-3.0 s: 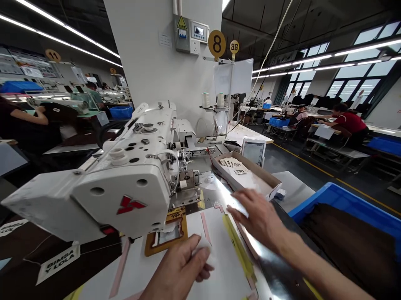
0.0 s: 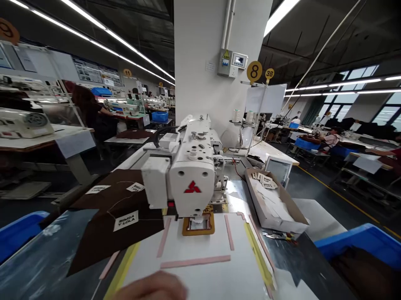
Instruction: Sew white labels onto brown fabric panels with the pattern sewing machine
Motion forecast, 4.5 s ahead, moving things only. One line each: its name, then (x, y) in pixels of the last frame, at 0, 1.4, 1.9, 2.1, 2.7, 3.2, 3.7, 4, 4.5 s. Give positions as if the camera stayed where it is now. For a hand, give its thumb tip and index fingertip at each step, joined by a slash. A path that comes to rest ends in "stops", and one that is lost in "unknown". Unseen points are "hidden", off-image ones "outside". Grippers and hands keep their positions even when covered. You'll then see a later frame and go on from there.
bunch of white backing pieces: (293, 288) (295, 282) (295, 273) stops
white backing piece: hidden hidden (255, 262) (219, 256) (199, 249) (196, 239) (196, 234) (195, 233) (197, 225)

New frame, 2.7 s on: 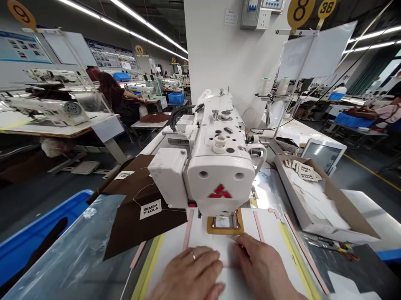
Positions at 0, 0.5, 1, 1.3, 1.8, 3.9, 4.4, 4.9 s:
white backing piece: (227, 253) (224, 242) (222, 237) (222, 235) (223, 224) hidden hidden (225, 221)
left hand: (218, 279)/(223, 266) outside/(228, 235) (224, 293)/(227, 231) (226, 289)/(229, 229) outside/(224, 230) unknown
right hand: (239, 243)/(240, 256) (225, 273)/(224, 242) (223, 274)/(228, 240) (224, 272)/(227, 240) (218, 280)/(219, 235) outside outside (271, 293)/(241, 276)

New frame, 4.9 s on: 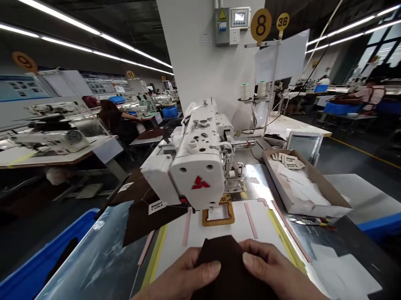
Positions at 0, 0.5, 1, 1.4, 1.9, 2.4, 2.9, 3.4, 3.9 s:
brown fabric panel: (227, 273) (215, 263) (218, 258) (221, 247) (220, 245) (222, 240) (221, 230) stops
right hand: (246, 256)/(229, 253) (233, 241)/(243, 249) (239, 225)/(242, 233) (238, 205)/(239, 211) (241, 243)/(235, 229) (244, 229)/(237, 218) (250, 229)/(242, 218) outside/(262, 284) (262, 274)/(250, 259)

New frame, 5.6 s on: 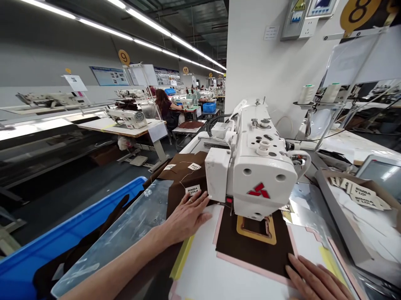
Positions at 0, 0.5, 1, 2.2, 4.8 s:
left hand: (212, 217)/(213, 201) (214, 228)/(222, 219) (215, 261)/(229, 243) (213, 261)/(229, 247) unknown

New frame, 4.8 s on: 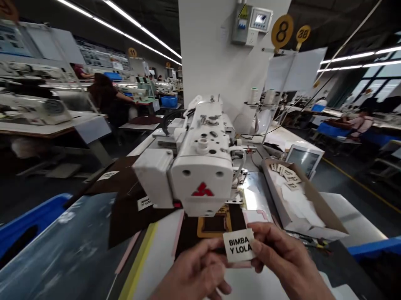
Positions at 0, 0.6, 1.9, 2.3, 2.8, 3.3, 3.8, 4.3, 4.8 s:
white printed label: (239, 246) (213, 270) (213, 226) (211, 226) (209, 228) (207, 228) (207, 228) (209, 228) (211, 228)
right hand: (256, 240)/(249, 232) (219, 249)/(224, 270) (224, 220)/(222, 225) (220, 239)/(216, 231) (210, 245)/(207, 230) (208, 247)/(207, 232) (206, 252)/(207, 231) stops

